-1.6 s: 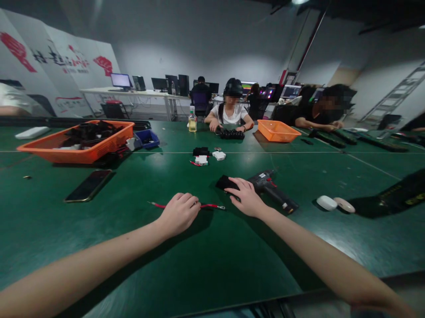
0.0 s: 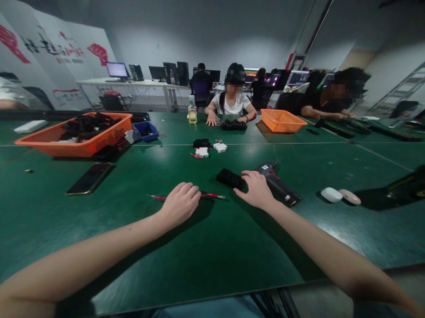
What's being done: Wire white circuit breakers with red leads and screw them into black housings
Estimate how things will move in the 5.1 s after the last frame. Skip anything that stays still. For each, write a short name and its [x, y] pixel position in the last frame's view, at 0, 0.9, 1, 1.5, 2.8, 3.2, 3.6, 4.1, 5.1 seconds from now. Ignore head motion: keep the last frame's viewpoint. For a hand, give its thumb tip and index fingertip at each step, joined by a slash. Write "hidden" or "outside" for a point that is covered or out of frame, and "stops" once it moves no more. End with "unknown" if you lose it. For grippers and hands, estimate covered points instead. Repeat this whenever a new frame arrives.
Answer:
black plastic housing: [230, 179] [240, 188] [239, 192] [237, 195] [230, 199] [232, 197] stops
right hand: [235, 189]/[239, 181] [242, 197]/[239, 177] [241, 200]/[236, 179] [234, 203]/[226, 185] [229, 208]/[225, 191] [239, 207]/[231, 185] [254, 204]/[261, 205] [250, 200]/[255, 202] [246, 186]/[243, 183]

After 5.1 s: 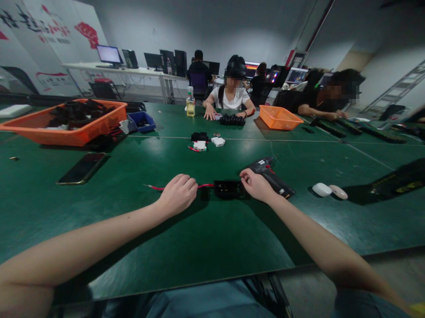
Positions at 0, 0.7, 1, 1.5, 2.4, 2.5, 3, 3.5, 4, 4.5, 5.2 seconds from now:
right hand: [243, 179]/[240, 176] [241, 177]/[239, 176] [240, 178]/[237, 178] [242, 181]/[239, 178] [240, 181]/[239, 180] [240, 181]/[239, 180] [237, 175]/[238, 175] [220, 183]/[220, 183] [215, 183]/[218, 181] [222, 197]/[217, 186] [223, 195]/[218, 185]

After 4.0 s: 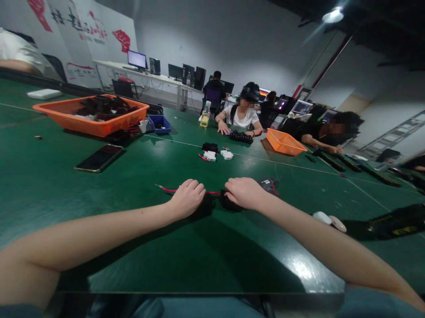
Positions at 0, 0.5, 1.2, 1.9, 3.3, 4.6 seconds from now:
black cordless screwdriver: [270, 187] [270, 187] [270, 187] [270, 187] [273, 191] [288, 202]
right hand: [227, 194]/[229, 193] [230, 209]/[226, 197] [231, 207]/[227, 197] [232, 208]/[226, 197] [263, 194]/[273, 193] [271, 193]/[263, 201]

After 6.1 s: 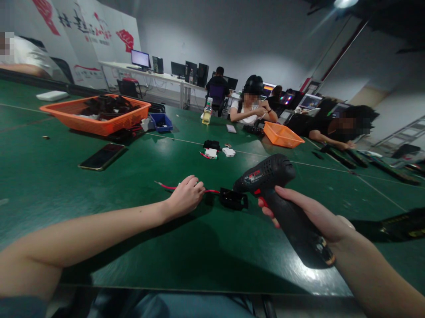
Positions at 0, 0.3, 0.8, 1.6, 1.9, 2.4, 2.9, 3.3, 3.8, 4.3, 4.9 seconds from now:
black cordless screwdriver: [283, 199] [285, 198] [283, 198] [282, 197] [282, 197] [282, 197] [282, 199] [282, 198] [284, 198] [290, 199] [268, 183]
right hand: [268, 189]/[261, 199] [270, 189]/[262, 198] [268, 188]/[261, 198] [268, 188]/[261, 199] [268, 188]/[261, 200] [268, 188]/[260, 200] [267, 189]/[260, 201] [268, 189]/[260, 201] [270, 189]/[261, 201] [277, 190]/[267, 200] [263, 187]/[271, 189]

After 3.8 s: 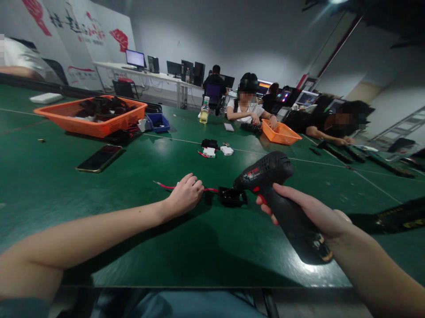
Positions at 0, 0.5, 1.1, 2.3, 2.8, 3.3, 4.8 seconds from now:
black cordless screwdriver: [280, 194] [286, 195] [265, 181] [267, 188] stops
left hand: [201, 192]/[199, 193] [201, 192]/[199, 192] [204, 192]/[201, 192] [202, 193]/[203, 191] [203, 192]/[203, 191] [210, 206]/[208, 203] [220, 200]/[225, 191]
right hand: [267, 186]/[258, 198] [274, 187]/[264, 197] [261, 184]/[269, 186] [240, 208]/[238, 186] [239, 203]/[236, 185] [231, 216]/[230, 211] [214, 254]/[226, 253]

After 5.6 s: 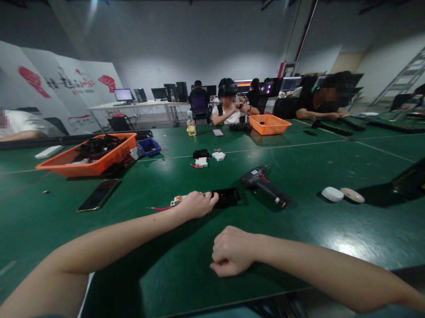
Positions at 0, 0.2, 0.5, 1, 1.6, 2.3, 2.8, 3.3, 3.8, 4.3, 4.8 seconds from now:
black plastic housing: [225, 198] [223, 194] [211, 186] [176, 175] [164, 175] [160, 173] [159, 171] [162, 170] [164, 170] [160, 169] [160, 169]
white circuit breaker with red leads: [179, 201] [178, 201] [171, 202] [147, 204] [144, 213] [144, 214] hidden hidden hidden hidden hidden
left hand: [212, 203]/[217, 195] [211, 202]/[214, 193] [203, 194]/[202, 187] [174, 182]/[167, 182] [160, 182]/[156, 182] [160, 181]/[160, 168] [163, 179]/[160, 171] [166, 176]/[163, 173] [166, 174]/[164, 167] stops
right hand: [214, 268]/[227, 266] [214, 267]/[228, 265] [214, 267]/[228, 265] [214, 267]/[229, 265] [213, 268]/[228, 264] [202, 212]/[208, 211] [187, 166]/[189, 162] [189, 167]/[188, 165] [187, 170]/[188, 164] [193, 212]/[189, 211] [191, 178]/[191, 172]

